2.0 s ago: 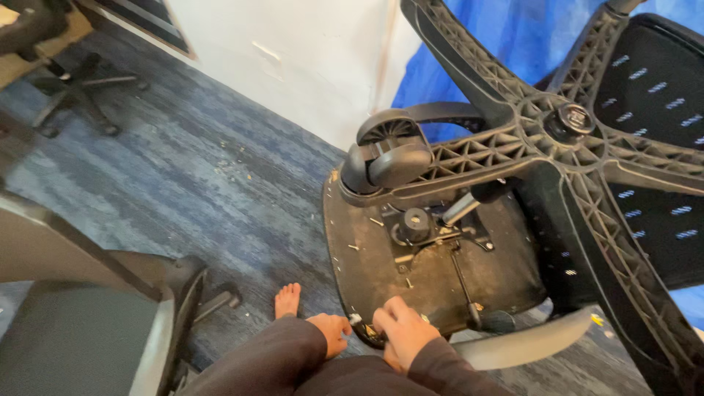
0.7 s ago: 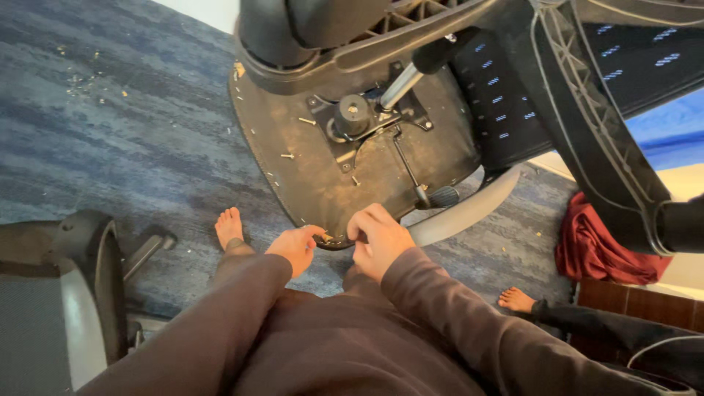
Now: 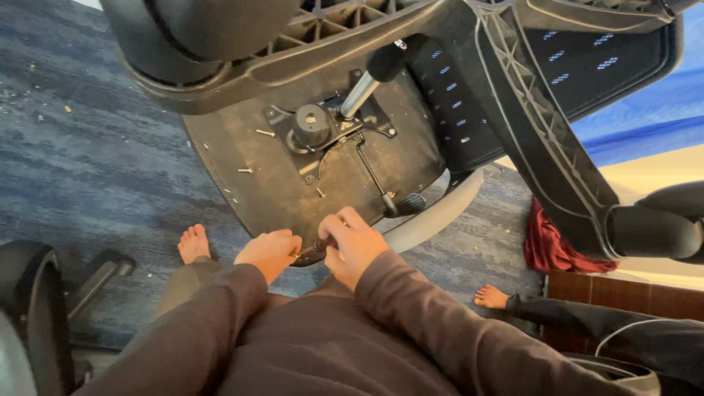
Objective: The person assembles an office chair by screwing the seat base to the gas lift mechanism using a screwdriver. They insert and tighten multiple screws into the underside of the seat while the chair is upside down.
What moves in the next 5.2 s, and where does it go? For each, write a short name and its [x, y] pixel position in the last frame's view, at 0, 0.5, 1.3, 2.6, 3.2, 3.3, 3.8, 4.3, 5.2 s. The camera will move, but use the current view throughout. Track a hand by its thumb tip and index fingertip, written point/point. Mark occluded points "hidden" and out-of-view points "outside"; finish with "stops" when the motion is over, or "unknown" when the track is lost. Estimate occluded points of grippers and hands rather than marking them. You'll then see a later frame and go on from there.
left hand: [294, 256]/[293, 255] [292, 259]/[293, 253] [294, 258]/[288, 245] [284, 272]/[295, 261] [293, 268]/[286, 257] [289, 275]/[296, 259] [284, 264]/[287, 253] [291, 266]/[282, 261] [290, 268]/[282, 259]
right hand: [333, 249]/[326, 238] [339, 238]/[336, 227] [330, 241]/[329, 228] [330, 239]/[328, 225] [329, 239]/[325, 222] [329, 239]/[326, 223] [328, 242]/[325, 230] [331, 244]/[328, 227] [332, 243]/[331, 228]

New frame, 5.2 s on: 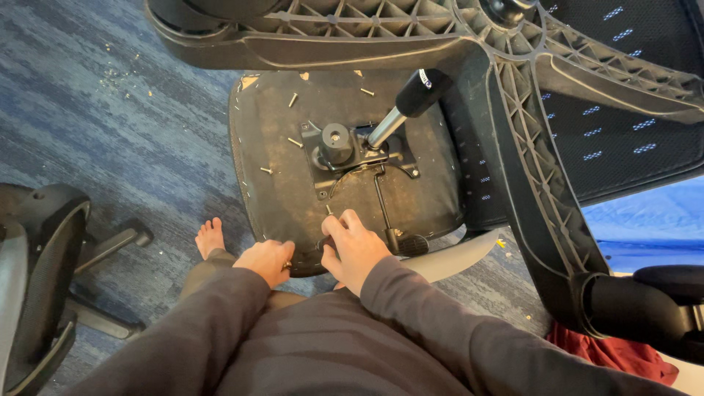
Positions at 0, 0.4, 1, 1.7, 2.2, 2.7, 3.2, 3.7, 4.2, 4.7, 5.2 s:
five-star chair base with casters: [504, 26] [504, 26] [504, 26] [504, 26] [504, 26] [504, 26] [504, 26] [504, 26] [504, 26] [509, 23] [510, 10]
small metal screw: hidden hidden hidden hidden hidden [288, 239] [308, 225] stops
left hand: [289, 270]/[284, 259] [286, 261]/[287, 257] [289, 262]/[278, 260] [289, 269]/[283, 254] [300, 243]/[294, 237] [283, 268]/[285, 246] [317, 264]/[322, 256] [320, 279]/[334, 256] [360, 252]/[360, 250] [539, 297]/[518, 302] [520, 255]/[520, 253]
right hand: [326, 249]/[329, 235] [326, 249]/[329, 235] [325, 248]/[328, 234] [325, 248]/[327, 233] [328, 248]/[332, 233] [355, 248]/[355, 234] [390, 254]/[392, 240] [380, 251]/[382, 236] [372, 256]/[375, 241] [377, 260]/[376, 243] [382, 256]/[388, 243]

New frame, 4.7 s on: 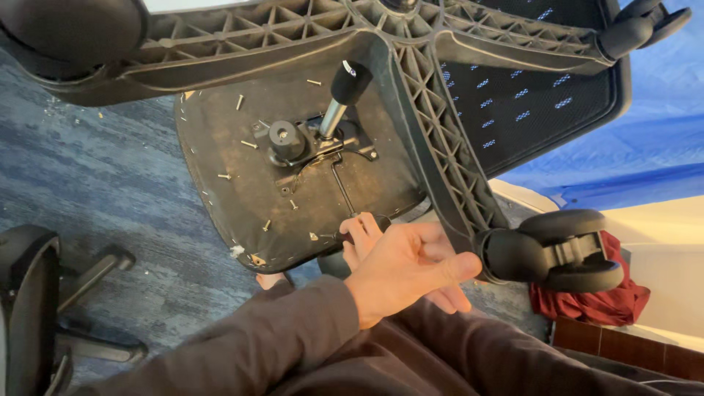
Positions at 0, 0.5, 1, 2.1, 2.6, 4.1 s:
five-star chair base with casters: [398, 13] outside stops
left hand: [473, 263]/[461, 270] [462, 225]/[466, 223] [291, 262]/[303, 237] [287, 277]/[298, 253] [308, 264]/[310, 236] [335, 241]/[328, 219]
right hand: [351, 248]/[347, 232] [352, 244]/[354, 230] [346, 239]/[345, 225] [332, 229]/[325, 224] [329, 223]/[341, 211] [325, 232]/[332, 215]

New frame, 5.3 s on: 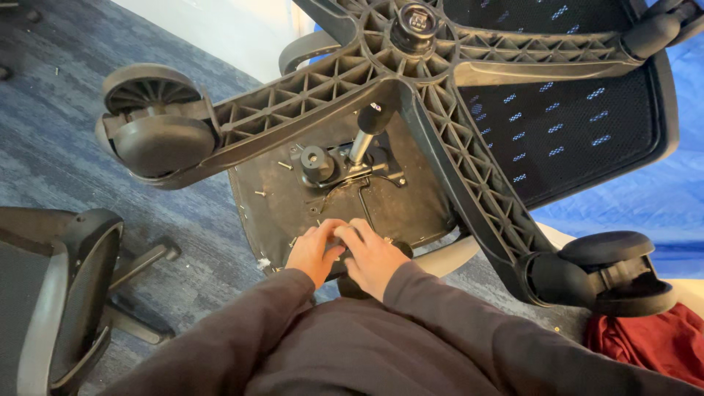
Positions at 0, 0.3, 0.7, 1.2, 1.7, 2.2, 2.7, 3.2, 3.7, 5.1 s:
right hand: [346, 260]/[343, 236] [340, 259]/[348, 238] [341, 257]/[351, 236] [350, 258]/[363, 239] [345, 259]/[354, 235] [344, 258]/[358, 233] [345, 255]/[355, 234] [347, 253]/[345, 224] [337, 247]/[353, 232] [357, 260]/[344, 239]

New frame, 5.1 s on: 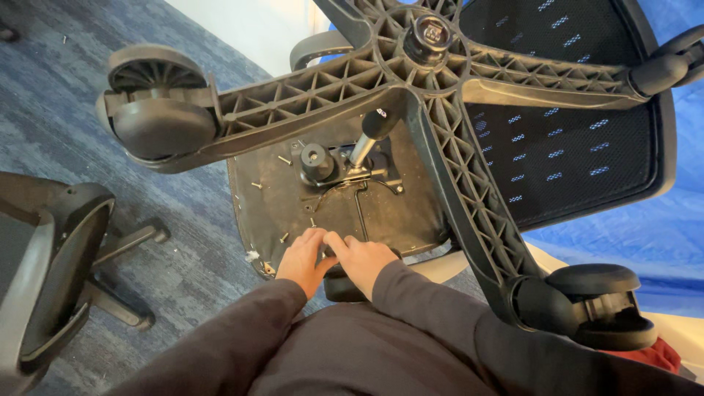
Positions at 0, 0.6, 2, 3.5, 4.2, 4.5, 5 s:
left hand: [334, 257]/[328, 239] [336, 258]/[329, 246] [336, 260]/[331, 247] [332, 264]/[325, 247] [308, 285]/[318, 267] [314, 289]/[315, 277] [306, 286]/[312, 280]

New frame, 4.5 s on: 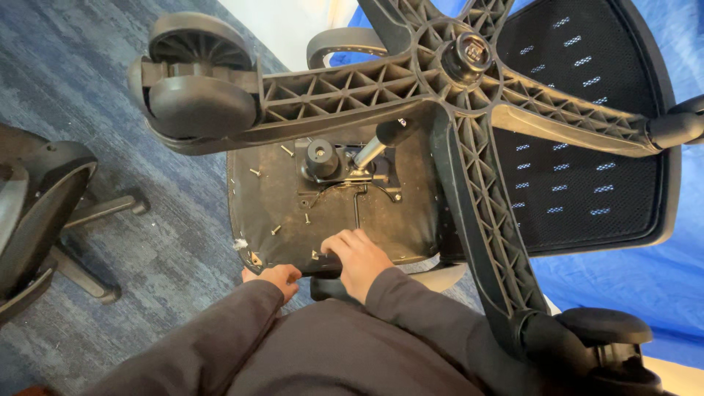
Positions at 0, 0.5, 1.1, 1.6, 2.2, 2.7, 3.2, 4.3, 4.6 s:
left hand: [297, 286]/[299, 273] [289, 282]/[295, 276] [288, 286]/[292, 278] [289, 287]/[292, 279] [289, 286]/[291, 278] [290, 280]/[294, 272] [290, 281]/[293, 272] [279, 281]/[282, 273] [279, 283]/[281, 272]
right hand: [340, 262]/[322, 249] [336, 260]/[342, 241] [344, 256]/[329, 251] [338, 264]/[337, 246] [344, 261]/[332, 252] [339, 276]/[330, 259] [327, 286]/[322, 265] [341, 275]/[331, 268] [342, 256]/[335, 250]

